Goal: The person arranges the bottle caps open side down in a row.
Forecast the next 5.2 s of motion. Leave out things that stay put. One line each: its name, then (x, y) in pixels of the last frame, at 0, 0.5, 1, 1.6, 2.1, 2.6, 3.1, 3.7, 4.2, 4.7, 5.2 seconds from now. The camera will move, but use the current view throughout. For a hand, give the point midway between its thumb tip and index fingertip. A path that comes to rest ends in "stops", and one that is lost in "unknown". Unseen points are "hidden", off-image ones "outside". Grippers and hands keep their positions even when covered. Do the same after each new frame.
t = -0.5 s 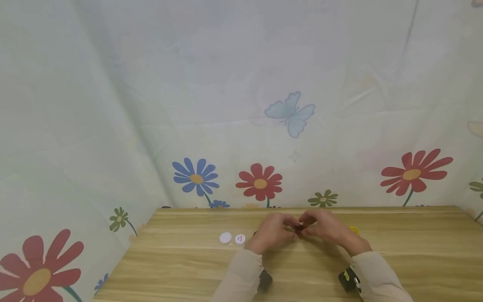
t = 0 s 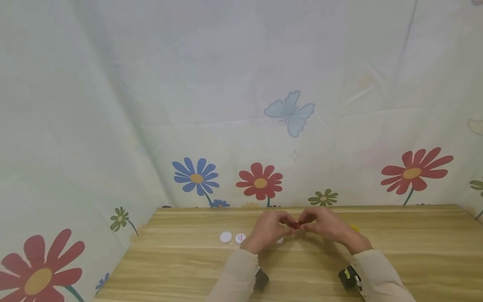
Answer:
dark red bottle cap: (295, 226) (296, 224) (296, 222) (296, 223) (295, 225) (295, 231) (294, 235) stops
left hand: (290, 226) (289, 223) (289, 219) (289, 221) (289, 223) (287, 230) (286, 233) (293, 227) (307, 224) (313, 228) (308, 223)
right hand: (292, 224) (292, 224) (292, 219) (291, 223) (290, 225) (289, 232) (290, 235) (295, 225) (311, 225) (315, 230) (312, 226)

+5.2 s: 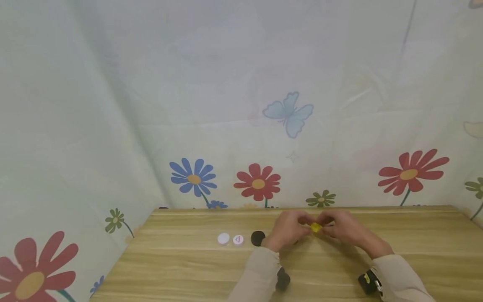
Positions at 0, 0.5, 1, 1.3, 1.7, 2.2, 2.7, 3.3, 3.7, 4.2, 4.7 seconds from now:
bright yellow bottle cap: (316, 227) (312, 221) (311, 223) (309, 223) (307, 226) (304, 234) (306, 237) stops
left hand: (306, 224) (304, 220) (302, 220) (301, 221) (301, 226) (297, 234) (297, 237) (298, 235) (307, 225) (322, 223) (327, 227)
right hand: (310, 227) (307, 222) (305, 219) (304, 223) (301, 226) (300, 233) (301, 237) (301, 234) (309, 218) (322, 222) (326, 228)

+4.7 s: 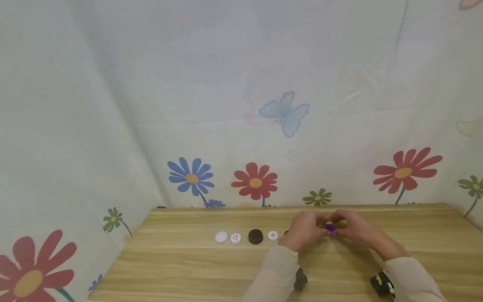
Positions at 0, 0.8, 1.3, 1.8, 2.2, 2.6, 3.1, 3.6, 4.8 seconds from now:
purple bottle cap: (331, 228) (322, 220) (319, 218) (317, 217) (316, 218) (315, 220) (315, 227) (315, 233) (316, 236)
left hand: (323, 225) (314, 218) (310, 216) (308, 214) (309, 215) (309, 220) (308, 226) (307, 233) (308, 234)
right hand: (322, 226) (315, 217) (312, 216) (311, 214) (310, 213) (308, 218) (309, 227) (309, 233) (311, 233)

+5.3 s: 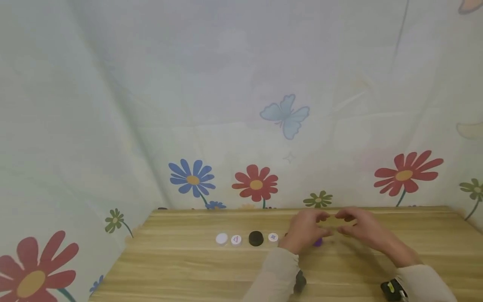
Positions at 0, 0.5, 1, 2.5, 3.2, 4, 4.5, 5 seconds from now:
golden yellow bottle cap: hidden (346, 227) (345, 229) (337, 222) (338, 220) (334, 226) (332, 234) (331, 237)
left hand: (324, 222) (335, 225) (336, 229) (330, 222) (329, 219) (326, 225) (323, 233) (323, 236)
right hand: (328, 221) (339, 225) (340, 227) (331, 219) (332, 217) (328, 226) (327, 234) (326, 236)

